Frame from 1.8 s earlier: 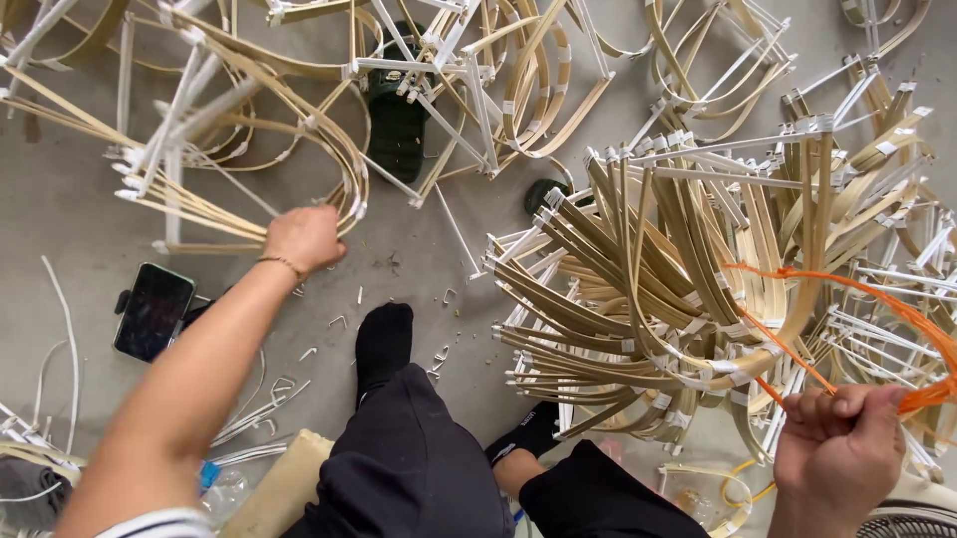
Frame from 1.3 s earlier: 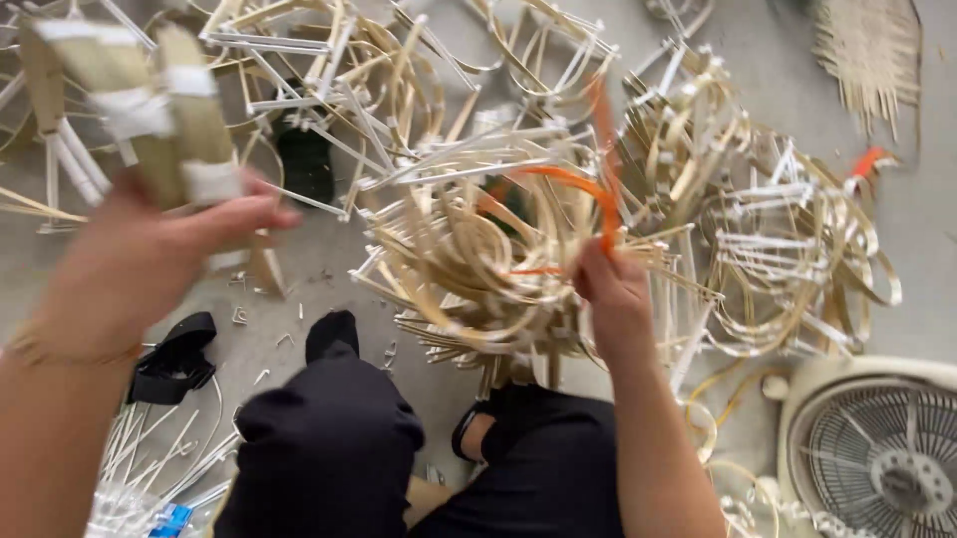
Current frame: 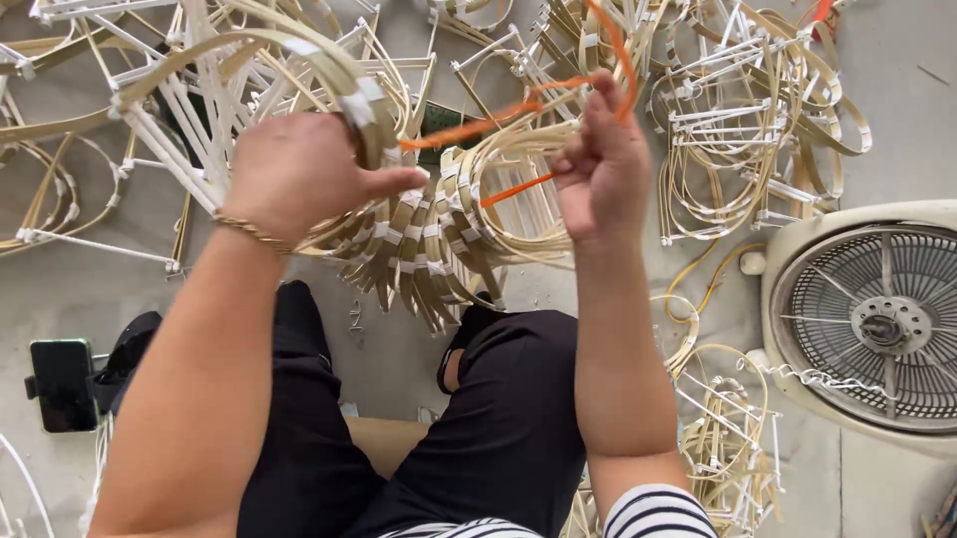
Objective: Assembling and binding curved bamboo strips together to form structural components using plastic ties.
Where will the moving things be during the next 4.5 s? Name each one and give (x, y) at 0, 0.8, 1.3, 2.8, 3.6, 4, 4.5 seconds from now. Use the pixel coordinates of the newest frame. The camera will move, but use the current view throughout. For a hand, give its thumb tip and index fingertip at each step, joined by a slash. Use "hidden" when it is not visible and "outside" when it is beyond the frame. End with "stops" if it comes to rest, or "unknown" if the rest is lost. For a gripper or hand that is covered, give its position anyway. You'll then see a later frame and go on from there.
large bundle of curved bamboo frames: (426, 209) (392, 223) (364, 170) (496, 162) (498, 159) (501, 159) (507, 165)
orange plastic tie: (583, 87) (575, 95) (593, 118) (630, 124) (628, 127) (625, 131) (635, 133)
small bunch of curved bamboo frames: (254, 97) (159, 135) (294, 95) hidden hidden hidden hidden
small bunch of curved bamboo frames: hidden hidden hidden (138, 258) (137, 263) (47, 305) (33, 293)
left hand: (420, 194)/(348, 174) (382, 33)/(405, 70) (468, 165)/(468, 74) (241, 265)/(236, 253) (255, 296)/(258, 293) (155, 335)/(148, 331) (164, 326)/(152, 315)
right hand: (606, 97)/(592, 80) (557, 120)/(516, 129) (566, 109)/(578, 93) (682, 116)/(669, 161) (661, 125)/(665, 157) (660, 120)/(660, 153) (673, 130)/(675, 159)

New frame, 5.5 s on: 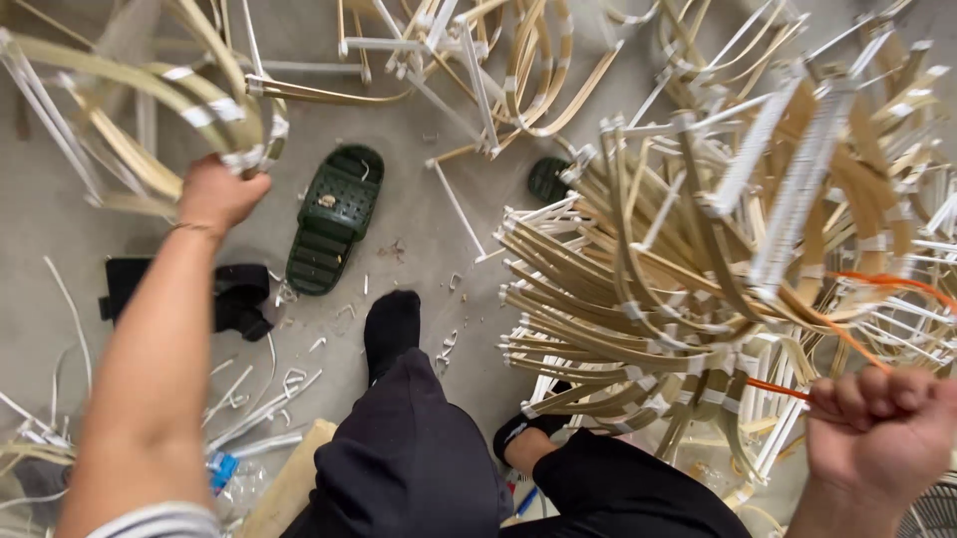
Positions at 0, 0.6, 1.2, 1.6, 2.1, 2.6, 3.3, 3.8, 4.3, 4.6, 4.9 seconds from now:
large bundle of curved bamboo frames: (688, 284) (701, 369) (781, 473) (769, 459) (747, 447) (746, 462) (704, 441) (659, 383) (719, 330) (779, 346) (806, 332)
orange plastic tie: (867, 356) (903, 367) (903, 433) (926, 435) outside outside outside (909, 437) outside outside outside
small bunch of curved bamboo frames: (149, 112) (268, 149) (663, 228) (668, 237) (682, 307) (648, 287) (605, 271) (603, 288) (767, 260) hidden hidden
left hand: (261, 184)/(251, 170) (147, 88)/(162, 101) (687, 393)/(693, 342) (729, 397)/(699, 280) (725, 348)/(693, 338) (735, 245)/(703, 262) (757, 264)/(761, 268) (883, 474)/(914, 467) (765, 403)/(867, 416) (818, 421)/(874, 434) (501, 248)/(502, 231)
right hand: (940, 383)/(902, 424) (897, 363)/(818, 381) (870, 420)/(772, 430) (931, 433)/(888, 381) outside/(921, 395) outside/(915, 394) (931, 432)/(899, 405) (758, 387)/(766, 352) outside outside outside

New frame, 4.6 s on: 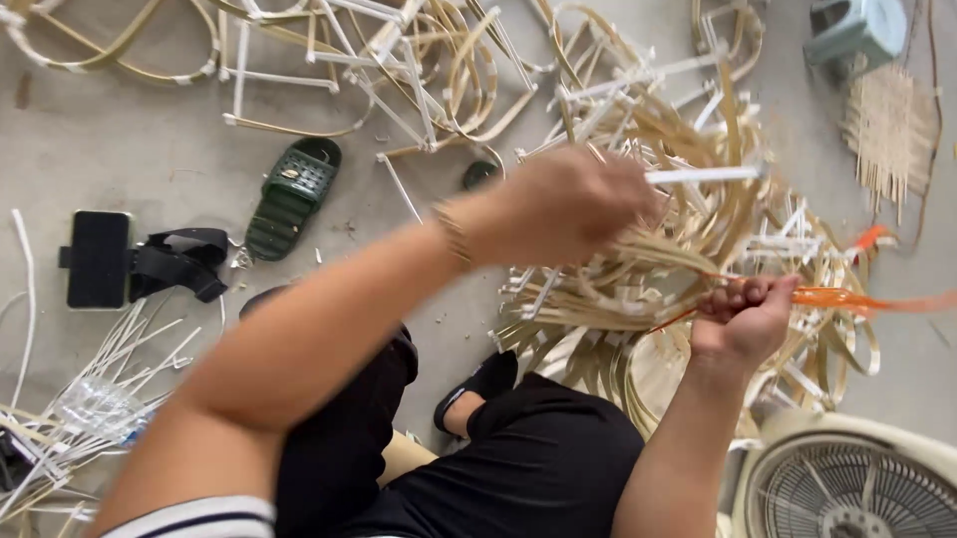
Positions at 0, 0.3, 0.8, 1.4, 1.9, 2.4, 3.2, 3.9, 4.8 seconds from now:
large bundle of curved bamboo frames: (628, 254) (644, 242) (628, 213) (625, 212) (637, 207) (635, 199) (626, 203) (636, 199) (626, 208)
orange plastic tie: (800, 296) (809, 304) (737, 288) (726, 274) (736, 270) (734, 261) (720, 250) (728, 256) (734, 269)
small bunch of curved bamboo frames: (456, 75) (456, 75) (444, 77) (336, 142) (327, 153) (310, 201) (293, 158) (330, 165) (334, 144)
dark green slipper: (293, 197) (293, 197) (293, 197) (274, 222) (298, 211) stops
left hand: (615, 219)/(644, 217) (416, 196)/(417, 185) (440, 137)/(451, 119) (278, 209)/(294, 185) (299, 232)/(277, 231) (412, 208)/(394, 204) (347, 253)/(344, 229) (380, 273)/(364, 257) (415, 198)/(393, 175)
right hand: (809, 285)/(763, 302) (822, 292)/(772, 307) (803, 293)/(751, 323) (786, 285)/(743, 315) (800, 281)/(753, 307) (800, 268)/(753, 299) (781, 257)/(738, 288) (791, 266)/(746, 294) (797, 279)/(756, 292)

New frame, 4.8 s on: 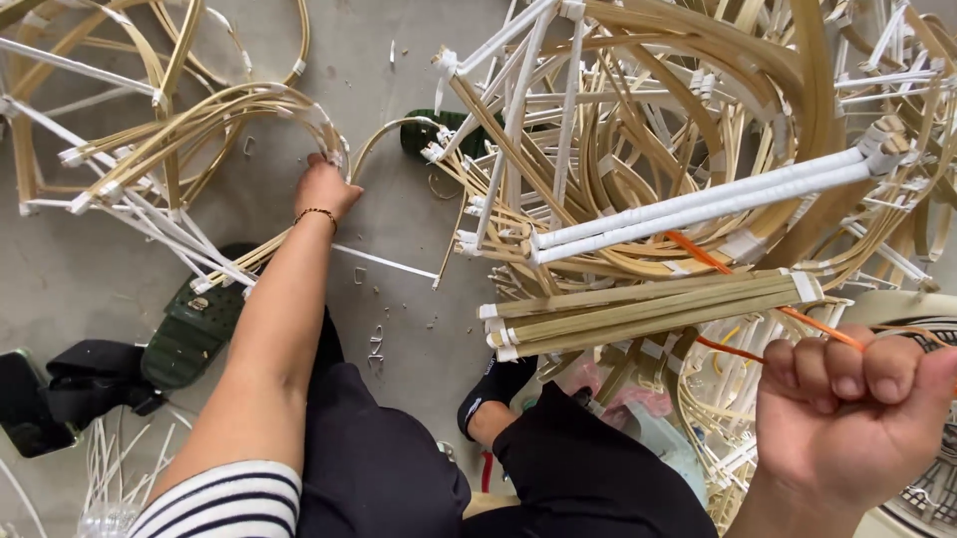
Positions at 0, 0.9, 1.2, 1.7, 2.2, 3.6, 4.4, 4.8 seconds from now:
large bundle of curved bamboo frames: (643, 217) (641, 227) (647, 223) (639, 218) (642, 225) (436, 338) (497, 383) (600, 356)
orange plastic tie: (837, 335) (831, 348) (832, 342) (829, 345) (909, 370) (661, 279) (680, 335) (665, 303)
small bunch of curved bamboo frames: (217, 172) (249, 196) (241, 215) (247, 178) (273, 211) (151, 333) outside (301, 367)
left hand: (361, 192)/(323, 167) (369, 250)/(345, 249) (361, 268)/(350, 270) (381, 195)/(374, 191) (345, 205)/(359, 201) (435, 422)/(420, 299) outside (513, 450)/(521, 402)
right hand: outside/(883, 409) (956, 380)/(858, 425) outside/(861, 420) (954, 378)/(855, 415) (947, 360)/(847, 394) (575, 304)/(576, 291) (644, 321)/(572, 349) (617, 314)/(574, 338)

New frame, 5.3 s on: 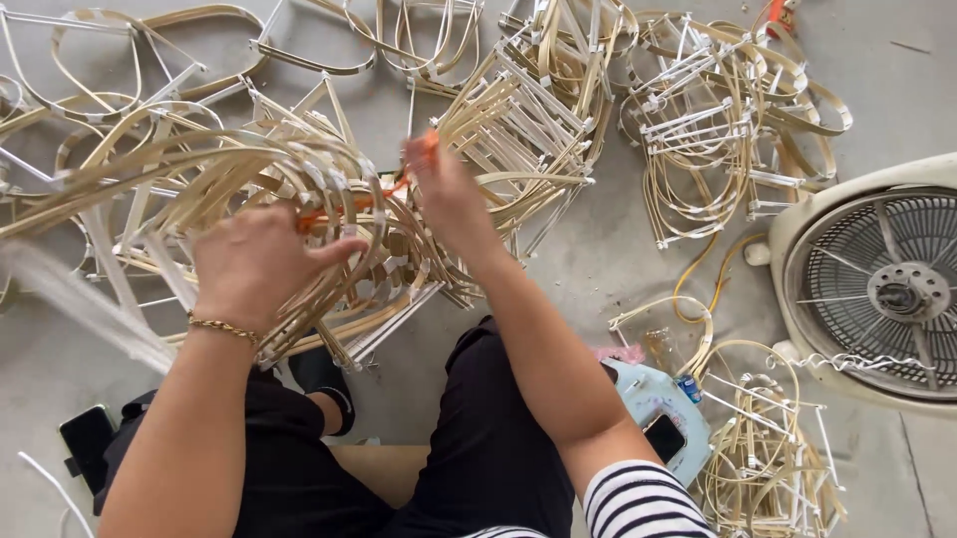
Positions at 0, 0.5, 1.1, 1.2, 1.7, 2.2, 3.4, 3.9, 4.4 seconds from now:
large bundle of curved bamboo frames: (419, 217) (389, 250) (408, 249) (409, 250) (388, 241) (369, 223) (381, 208) (378, 216) (357, 236)
orange plastic tie: (404, 176) (508, 117) (492, 126) (502, 117) (386, 155) (409, 159) (418, 142) (415, 150) (403, 82)
small bunch of curved bamboo frames: (209, 209) (179, 239) (223, 226) (224, 219) (176, 215) (217, 227) (265, 104) (302, 108) hidden
left hand: (364, 254)/(298, 250) (157, 170)/(172, 184) (79, 132)/(122, 128) (65, 123)/(122, 119) (393, 170)/(350, 195) (366, 363)/(363, 300) (380, 180)/(365, 112) (408, 167)/(413, 156) (378, 104)/(375, 109)
right hand: (418, 145)/(406, 161) (510, 126)/(485, 118) (502, 132)/(475, 137) (507, 130)/(481, 133) (390, 184)/(376, 177) (401, 152)/(377, 168) (422, 134)/(400, 144) (427, 137)/(408, 143) (404, 69)/(391, 88)

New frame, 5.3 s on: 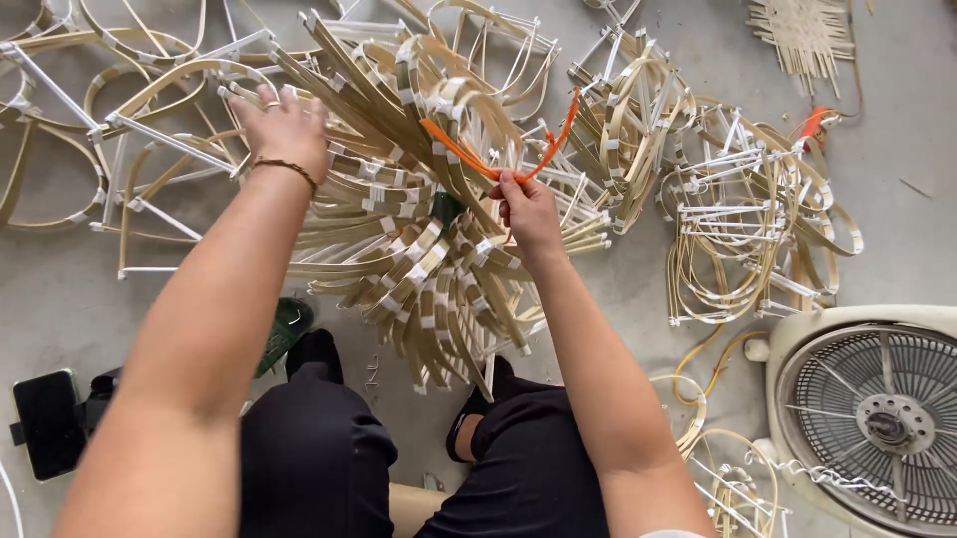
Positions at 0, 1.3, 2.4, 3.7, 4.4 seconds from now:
large bundle of curved bamboo frames: (419, 224) (395, 244) (391, 217) (416, 264) (427, 286)
orange plastic tie: (508, 176) (481, 200) (506, 195) (456, 226) (438, 260)
left hand: (326, 153)/(319, 97) (455, 162)/(471, 159) (511, 158)/(508, 175) (341, 154)/(345, 161) (364, 121)/(382, 180)
right hand: (504, 174)/(489, 174) (489, 204)/(487, 190) (508, 216)/(507, 196) (535, 249)/(540, 268) (472, 298)/(485, 321)

